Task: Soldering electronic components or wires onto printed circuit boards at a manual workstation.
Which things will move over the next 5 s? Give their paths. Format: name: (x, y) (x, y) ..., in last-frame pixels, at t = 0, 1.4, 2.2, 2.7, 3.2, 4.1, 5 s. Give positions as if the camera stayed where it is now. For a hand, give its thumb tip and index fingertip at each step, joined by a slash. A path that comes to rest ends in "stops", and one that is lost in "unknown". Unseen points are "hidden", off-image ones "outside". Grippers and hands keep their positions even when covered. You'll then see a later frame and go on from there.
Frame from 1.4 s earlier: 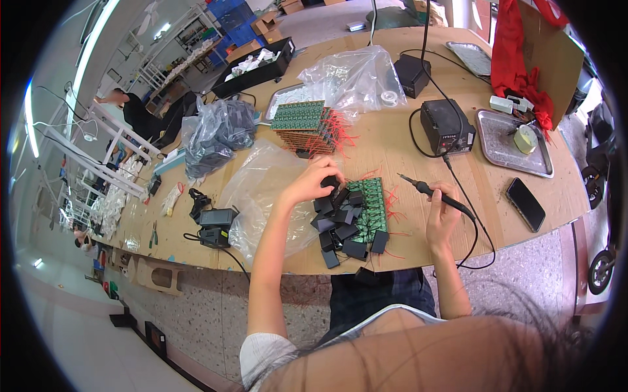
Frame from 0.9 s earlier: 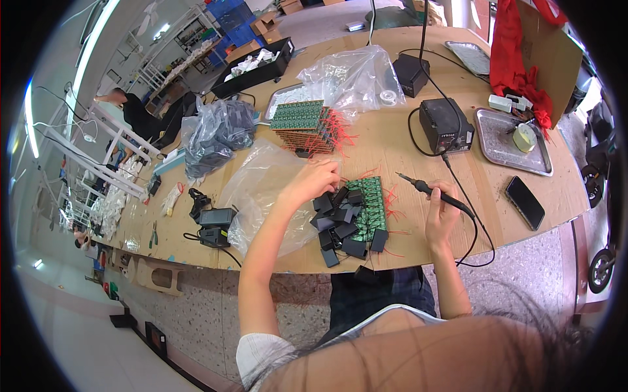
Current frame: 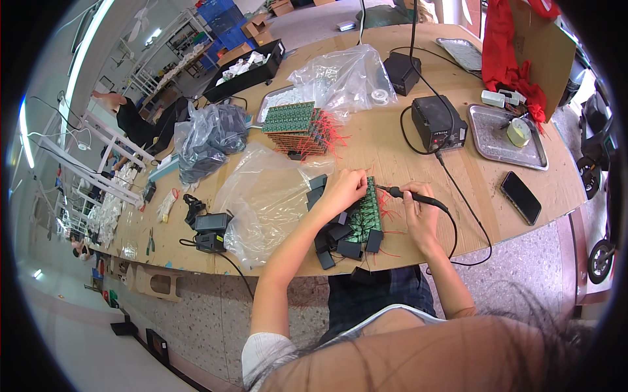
black soldering iron: (406, 195) (415, 193) (421, 191) (422, 192) (421, 191) hidden (412, 181)
left hand: (363, 188)/(361, 185) (365, 189)/(361, 187) (364, 188)/(361, 186) (340, 163)/(337, 164) (294, 151)/(285, 151) (292, 147)/(290, 144) (347, 166)/(346, 164)
right hand: (405, 193)/(404, 191) (413, 190)/(410, 188) (422, 189)/(419, 186) stops

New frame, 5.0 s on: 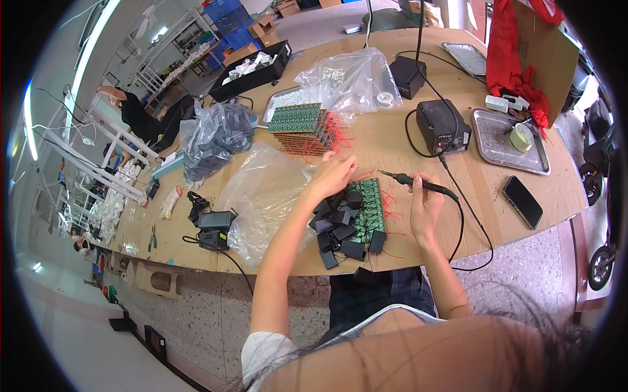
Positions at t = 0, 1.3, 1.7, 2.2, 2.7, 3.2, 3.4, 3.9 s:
black soldering iron: (416, 183) (402, 187) (397, 190) (397, 190) (397, 190) (397, 190) (400, 189) (418, 186)
left hand: (352, 168)/(351, 165) (357, 184)/(354, 183) stops
right hand: (417, 177)/(413, 176) (403, 184)/(402, 182) (395, 187)/(395, 185) (394, 187)/(394, 185) (393, 186)/(393, 185) (393, 187)/(393, 185) (398, 186)/(397, 184) (420, 182)/(416, 181)

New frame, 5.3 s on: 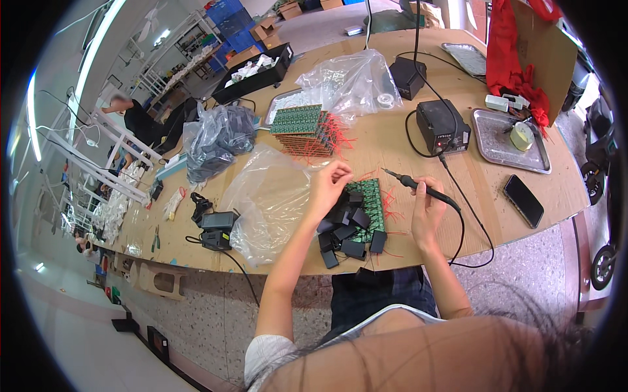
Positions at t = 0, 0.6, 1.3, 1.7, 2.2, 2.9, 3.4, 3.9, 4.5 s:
left hand: (351, 175)/(349, 169) (361, 182)/(362, 175) (368, 179)/(367, 176) (367, 182)/(366, 179) (367, 183)/(366, 180) (367, 183)/(366, 181) (367, 183)/(365, 181) (367, 183)/(365, 181) (376, 180)/(372, 173)
right hand: (421, 183)/(417, 181) (420, 183)/(417, 181) (411, 184)/(409, 185) (409, 184)/(407, 185) (408, 184)/(406, 184) (409, 184)/(407, 185) (429, 183)/(424, 180) (426, 184)/(423, 181) (435, 181)/(427, 180)

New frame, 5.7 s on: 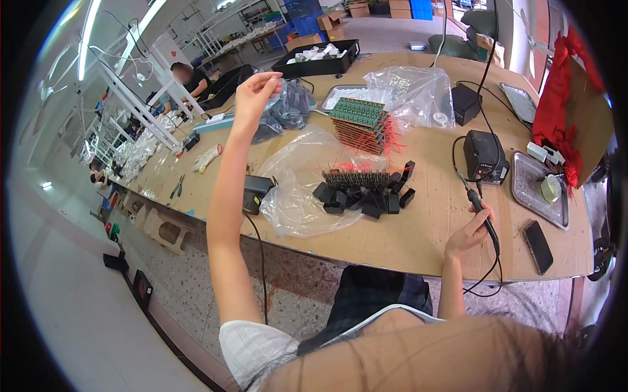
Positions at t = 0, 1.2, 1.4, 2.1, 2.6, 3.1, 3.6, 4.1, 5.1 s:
black soldering iron: (481, 209) (475, 204) (473, 204) (476, 200) (479, 196) (553, 214) (530, 193) (523, 187) (523, 187)
green circuit panel with black components: (361, 188) (277, 139) (220, 132) (211, 166) stops
plastic bag of black components: (265, 120) (265, 120) (265, 120) (256, 109) (263, 105) (264, 115) (258, 109) (258, 105) (342, 167)
black smartphone: (538, 247) (538, 247) (538, 247) (538, 247) (538, 247) (538, 247) (538, 247) (535, 238) (562, 254)
left hand: (277, 89)/(279, 73) (232, 118)/(242, 120) (188, 143)/(193, 139) (275, 134)/(271, 115) (260, 133)/(259, 126) (261, 133)/(249, 132) (264, 129)/(251, 126) (261, 115)/(259, 117) (339, 131)/(334, 125)
right hand: (488, 211)/(480, 203) (485, 209)/(477, 203) (484, 209)/(477, 202) (488, 209)/(485, 204) (490, 209)/(484, 204) (558, 218)/(554, 212) (538, 197)/(528, 194) (544, 240)/(552, 227) (367, 196)/(364, 183)

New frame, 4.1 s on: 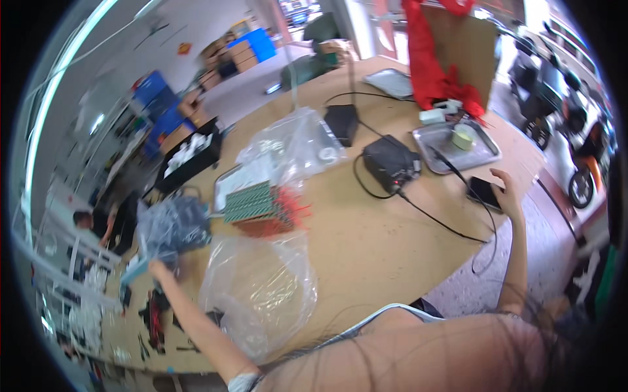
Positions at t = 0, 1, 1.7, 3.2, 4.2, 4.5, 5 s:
plastic bag of black components: (160, 245) (272, 281) (269, 281) (256, 276) (263, 260) (244, 265) (252, 269)
black smartphone: (485, 194) (520, 189) stops
left hand: (170, 239)/(170, 240) (246, 231)/(238, 226) (235, 235)/(230, 243) (196, 245)/(216, 246) (178, 245)/(189, 242) (169, 245)/(170, 249) (265, 221)/(257, 175)
right hand: (492, 186)/(493, 169) (311, 280)/(299, 272) (249, 249)/(242, 246) (308, 272)/(308, 262) (325, 247)/(326, 230) (353, 256)/(343, 227) (313, 283)/(296, 245)

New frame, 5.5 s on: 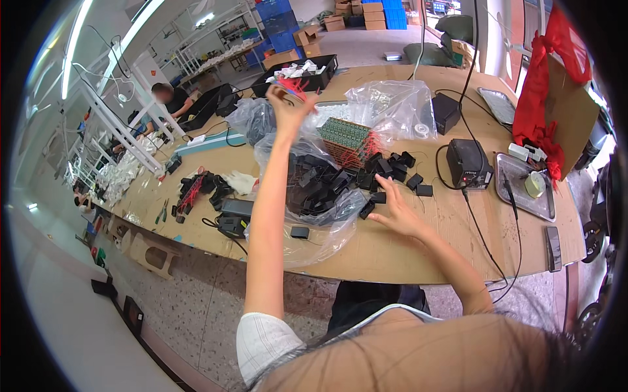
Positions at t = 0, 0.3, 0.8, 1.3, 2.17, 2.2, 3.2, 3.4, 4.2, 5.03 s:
black soldering iron: (509, 191) (509, 191) (509, 191) (509, 191) (509, 191) (509, 191) (509, 191) (512, 196) (467, 245) (425, 273)
green circuit panel with red wires: (292, 88) (362, 169) (416, 234) (416, 240) (412, 251) (413, 250) (399, 244) stops
small black box capacitor: (299, 232) (299, 232) (299, 232) (299, 232) (299, 232) (299, 232) (329, 241) (332, 243) (342, 252) (343, 255)
left hand: (316, 98)/(280, 83) (371, 156)/(351, 141) (398, 256)/(380, 214) (388, 272)/(382, 242) (372, 237)/(370, 218) (371, 236)/(368, 218) (325, 239)/(328, 234) (348, 240)/(349, 234) (368, 274)/(369, 270) (372, 276)/(372, 272)
right hand: (370, 218)/(378, 176) (402, 217)/(409, 188) (504, 234)/(505, 227) (467, 236)/(466, 228) (437, 267)/(441, 244) (434, 269)/(436, 243) (535, 205)/(536, 196) (520, 200)/(512, 191) (467, 257)/(469, 244) (435, 279)/(424, 274)

